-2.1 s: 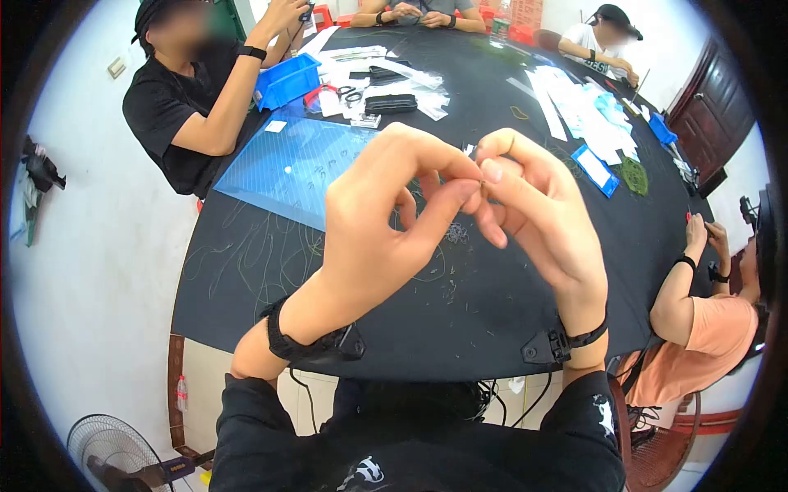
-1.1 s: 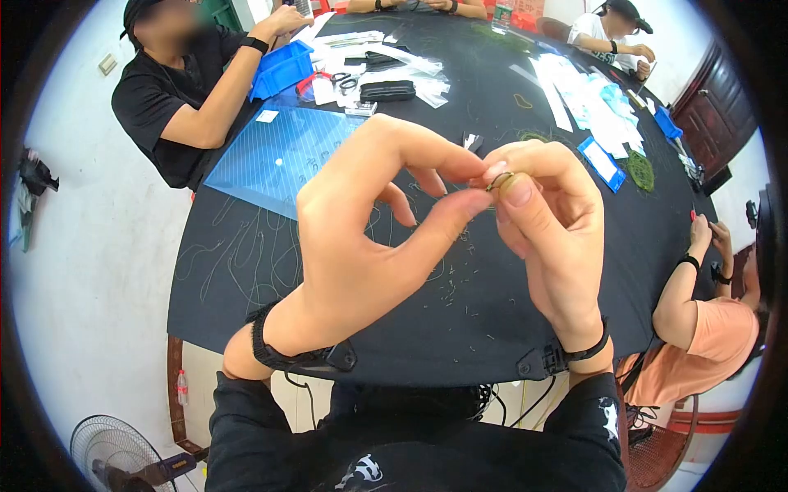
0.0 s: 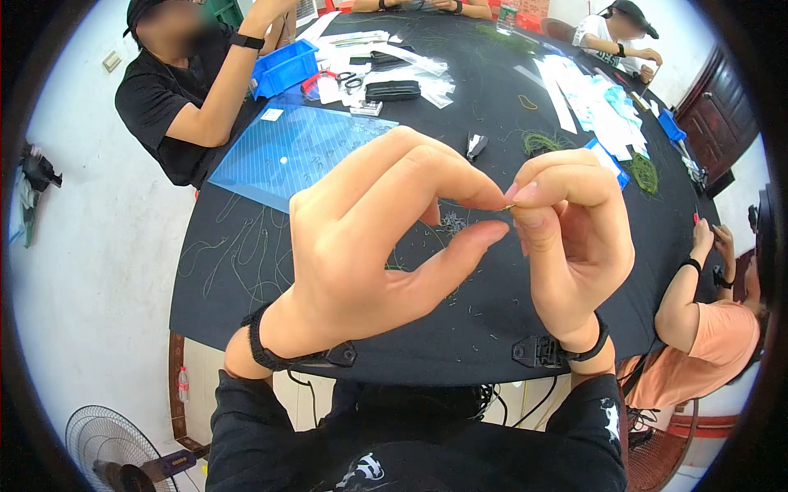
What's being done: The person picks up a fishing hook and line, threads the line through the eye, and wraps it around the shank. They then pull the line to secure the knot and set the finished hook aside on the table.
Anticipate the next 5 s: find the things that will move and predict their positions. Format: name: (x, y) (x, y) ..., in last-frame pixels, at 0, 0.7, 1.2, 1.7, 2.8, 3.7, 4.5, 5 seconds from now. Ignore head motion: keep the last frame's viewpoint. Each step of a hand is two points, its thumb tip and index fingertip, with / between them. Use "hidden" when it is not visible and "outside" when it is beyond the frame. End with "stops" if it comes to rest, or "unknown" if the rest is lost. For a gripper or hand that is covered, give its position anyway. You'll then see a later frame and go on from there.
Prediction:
thin green fishing line: (508, 207) (500, 214) (500, 247) (510, 258) (502, 275) (507, 277) hidden hidden
left hand: (472, 218)/(483, 193) (452, 210)/(469, 189) (483, 249)/(463, 241) (451, 255)/(477, 236) (451, 269)/(478, 255) (458, 284)/(468, 254) unknown
right hand: (522, 201)/(529, 189) (509, 213)/(520, 197) (502, 232)/(520, 238) (496, 251)/(517, 250) (479, 269)/(507, 266) (498, 266)/(511, 270) (674, 456)/(677, 452) unknown

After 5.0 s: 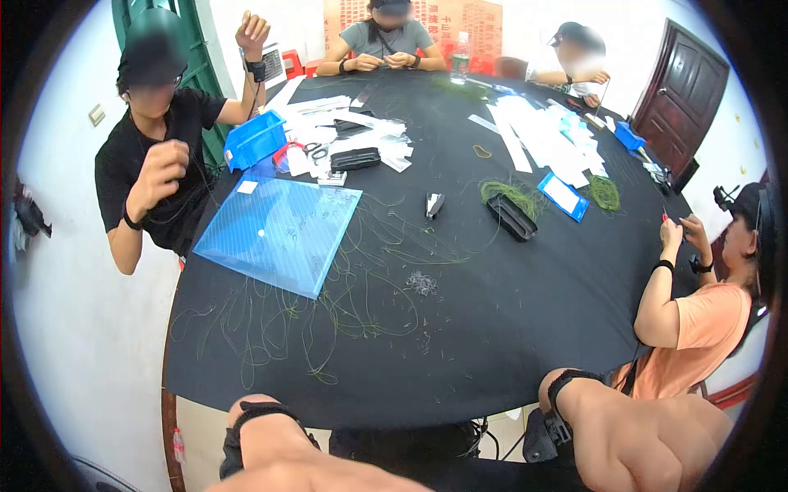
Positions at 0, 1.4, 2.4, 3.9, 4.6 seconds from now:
thin green fishing line: hidden (626, 234) hidden (462, 273) (428, 265)
small metal fishing hook: hidden hidden hidden (459, 274) (376, 230)

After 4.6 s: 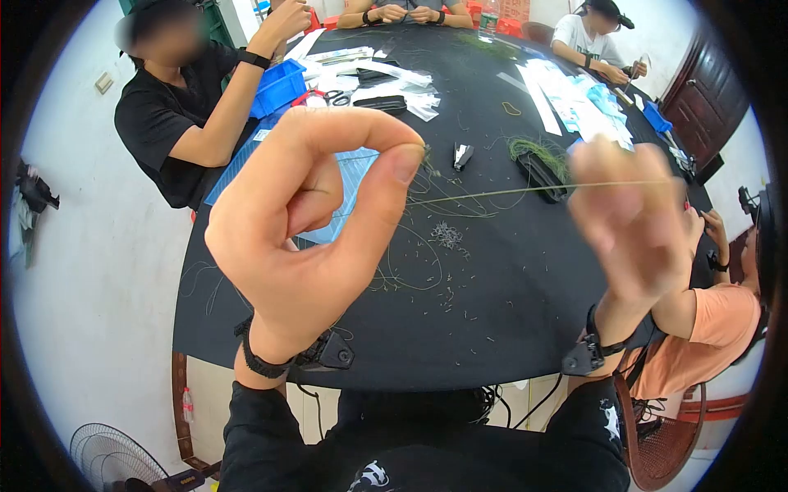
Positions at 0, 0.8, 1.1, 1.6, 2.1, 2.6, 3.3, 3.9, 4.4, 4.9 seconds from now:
thin green fishing line: (492, 193) (534, 262) (542, 264) (540, 250) (538, 238) (531, 257) (528, 255) (529, 253) (519, 254) (531, 243)
small metal fishing hook: (426, 149) (527, 271) (538, 279) (529, 268) (529, 264) (529, 259) (523, 256) (526, 254) (518, 253) hidden
left hand: (398, 150)/(383, 132) (496, 260)/(502, 242) (505, 265)/(514, 247) (495, 259)/(511, 250) (491, 247)/(513, 237) (494, 259)/(507, 250) (499, 256)/(485, 237) (486, 248)/(502, 232) (479, 242)/(491, 222) (477, 244)/(502, 228)
right hand: (673, 221)/(642, 230) (582, 215)/(600, 181) (632, 211)/(572, 146) (745, 322)/(597, 95) (626, 392)/(553, 108) (538, 259)/(545, 242) (507, 303)/(513, 258) (528, 271)/(538, 241) (511, 277)/(521, 245) (529, 255)/(540, 240)

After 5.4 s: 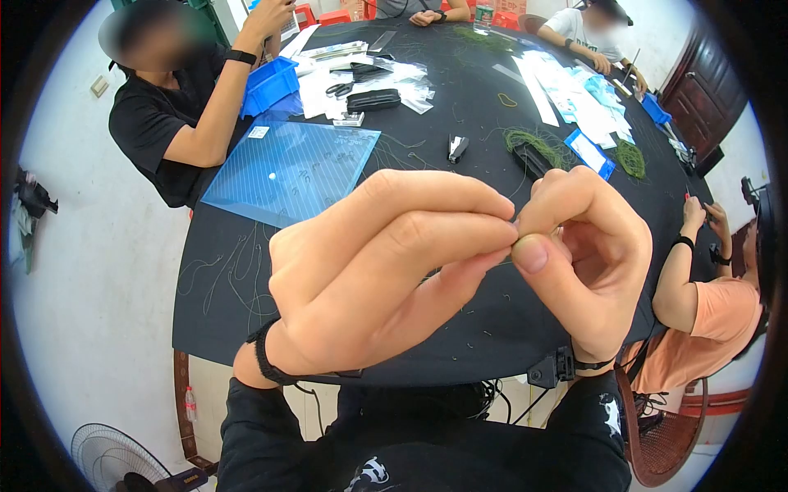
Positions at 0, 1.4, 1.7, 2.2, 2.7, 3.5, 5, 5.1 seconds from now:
thin green fishing line: (517, 240) (509, 245) (520, 228) (507, 219) (506, 212) (534, 256) (486, 248) (498, 256)
small metal fishing hook: hidden (505, 249) (512, 272) hidden hidden (520, 284) (492, 219) (501, 237)
left hand: (468, 237)/(486, 222) (458, 242)/(473, 230) (469, 256)/(489, 245) (463, 229)/(485, 220) (461, 231)/(477, 220) (486, 274)/(482, 261) (451, 227)/(463, 209) (446, 231)/(472, 217)
right hand: (516, 253)/(529, 242) (684, 210)/(509, 137) (720, 304)/(515, 127) (653, 353)/(502, 131) (519, 226)/(514, 172) (542, 262)/(539, 249) (469, 303)/(489, 276) (488, 301)/(509, 280)

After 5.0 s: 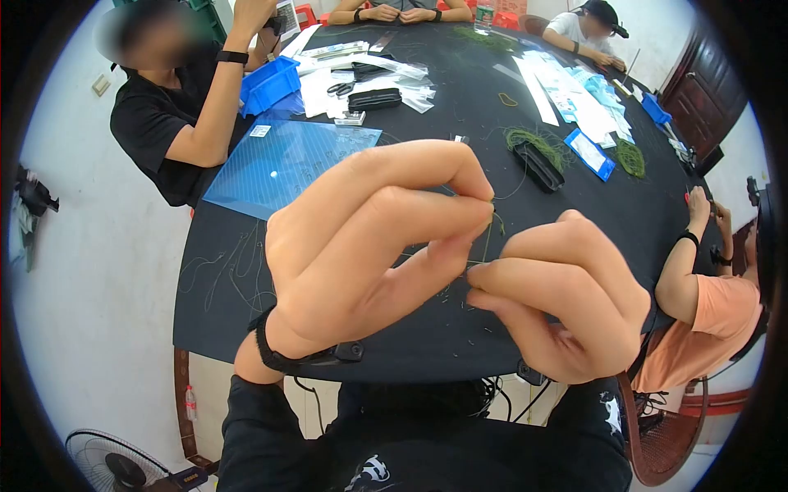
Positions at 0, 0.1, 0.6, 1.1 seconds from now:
thin green fishing line: (488, 240) (500, 248) (526, 239) (510, 261)
small metal fishing hook: (494, 212) (503, 230) (521, 256) (508, 241)
left hand: (454, 220)/(466, 200) (449, 225)/(474, 208) (468, 246)/(486, 237) (451, 234)/(472, 222)
right hand: (472, 295)/(491, 267) (491, 293)/(511, 270) (545, 205)/(553, 190) (533, 292)/(532, 268)

